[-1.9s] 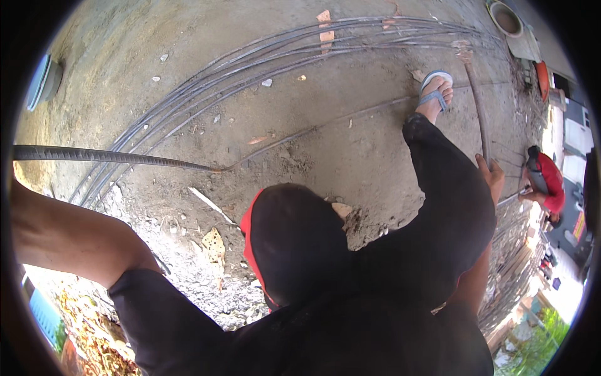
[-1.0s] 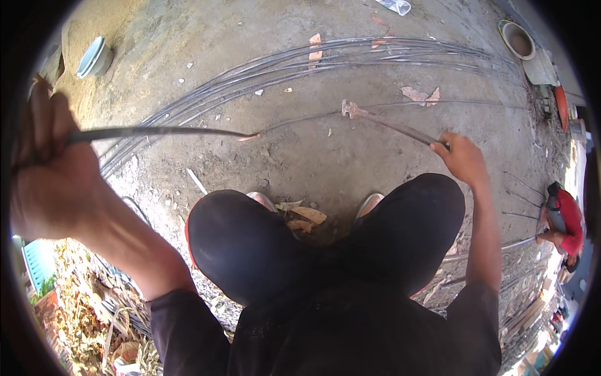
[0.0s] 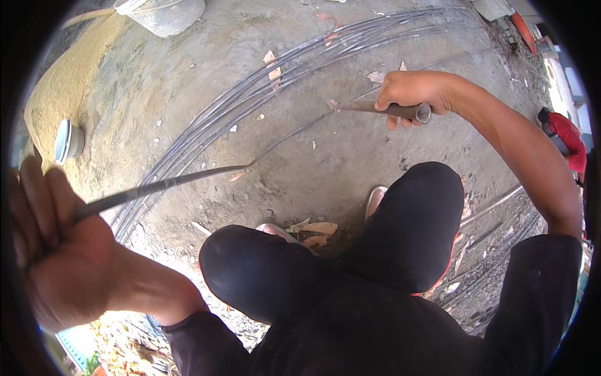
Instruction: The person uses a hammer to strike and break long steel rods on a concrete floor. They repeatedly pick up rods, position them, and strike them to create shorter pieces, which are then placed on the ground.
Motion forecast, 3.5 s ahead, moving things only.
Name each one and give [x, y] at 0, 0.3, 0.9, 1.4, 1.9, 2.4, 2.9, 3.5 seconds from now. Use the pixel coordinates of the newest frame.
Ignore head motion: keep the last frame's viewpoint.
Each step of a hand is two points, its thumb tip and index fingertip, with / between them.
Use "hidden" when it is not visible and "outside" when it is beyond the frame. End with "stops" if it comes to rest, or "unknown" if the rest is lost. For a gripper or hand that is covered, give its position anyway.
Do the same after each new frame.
long bent steel rebar rod: [253, 164] [278, 110] [292, 109] [300, 97] [278, 120] [290, 110] [274, 122] [269, 152]
rusty hammer-like rebar bending tool: [374, 108] [352, 136] [333, 111] [330, 119] [332, 115] [315, 115] [324, 125] [421, 92]
right hand: [378, 109]/[386, 116] [341, 152]/[346, 154] [315, 114]/[313, 120] [317, 124]/[304, 141] [317, 125]/[313, 138] [301, 123]/[296, 144] [315, 139]/[319, 163] [441, 127]/[447, 159]

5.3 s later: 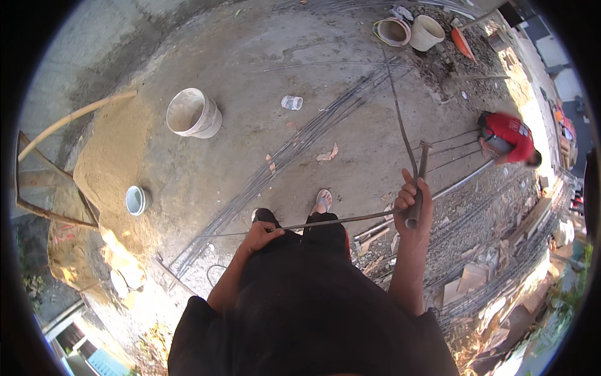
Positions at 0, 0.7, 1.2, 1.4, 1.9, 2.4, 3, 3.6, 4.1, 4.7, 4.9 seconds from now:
long bent steel rebar rod: [394, 211] [311, 190] [240, 165] [227, 145] [258, 131] [259, 134] [330, 166] [356, 173] [364, 179] [347, 187] [339, 185]
rusty hammer-like rebar bending tool: [421, 179] [328, 164] [266, 144] [266, 134] [326, 108] [318, 94] [373, 143] [394, 152] [394, 157] [384, 176] [360, 168]
left hand: [282, 233]/[271, 237] [233, 222]/[231, 225] [218, 188]/[222, 178] [222, 161]/[219, 164] [247, 145]/[234, 162] [223, 165]/[208, 186] [264, 212]/[250, 220] [301, 213]/[291, 217] [332, 214]/[325, 216] [337, 199]/[327, 203] [337, 189]/[329, 192]
right hand: [424, 181]/[406, 173] [320, 160]/[317, 163] [260, 137]/[257, 139] [261, 132]/[255, 132] [324, 101]/[318, 104] [308, 91]/[307, 93] [362, 138]/[361, 140] [381, 148]/[380, 150] [384, 153]/[383, 155] [374, 173]/[367, 176] [361, 164]/[353, 166]

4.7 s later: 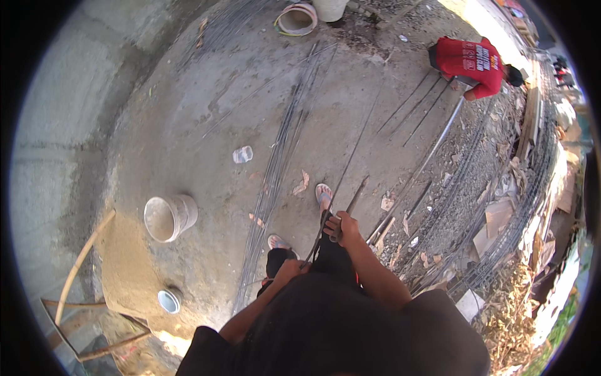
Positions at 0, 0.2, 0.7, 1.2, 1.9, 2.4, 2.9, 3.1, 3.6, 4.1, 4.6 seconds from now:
long bent steel rebar rod: [317, 243] [308, 249] [315, 239] [334, 239] [330, 242] [326, 243] [296, 241] [291, 244] [284, 259] [293, 265] [283, 255]
rusty hammer-like rebar bending tool: [351, 206] [321, 218] [333, 202] [344, 195] [338, 202] [334, 197] [309, 198] [311, 201] [313, 208] [319, 212] [314, 204]
left hand: [310, 265]/[305, 270] [304, 260]/[301, 262] [283, 276]/[278, 269] [274, 276]/[273, 279] [277, 283]/[276, 284] [274, 285]/[274, 287] [256, 274]/[256, 277] [260, 271]/[259, 270] [268, 268]/[265, 274] [276, 276]/[269, 283] [266, 270]/[256, 275]
right hand: [339, 211]/[335, 214] [319, 214]/[313, 219] [322, 201]/[323, 205] [335, 196]/[338, 198] [331, 202]/[333, 205] [327, 200]/[330, 203] [302, 203]/[301, 205] [303, 206]/[301, 207] [301, 219]/[302, 220] [303, 225]/[306, 228] [296, 218]/[297, 222]

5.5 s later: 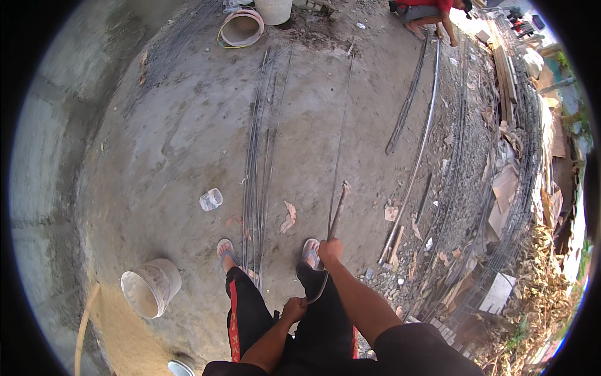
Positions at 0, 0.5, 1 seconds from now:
long bent steel rebar rod: [324, 284] [330, 290] [327, 302]
rusty hammer-like rebar bending tool: [336, 219] [370, 233] [362, 311]
left hand: [307, 297]/[303, 306] [312, 304]/[307, 313] [310, 308]/[304, 318]
right hand: [325, 242]/[327, 245] [372, 274]/[375, 271] [400, 340]/[400, 321]

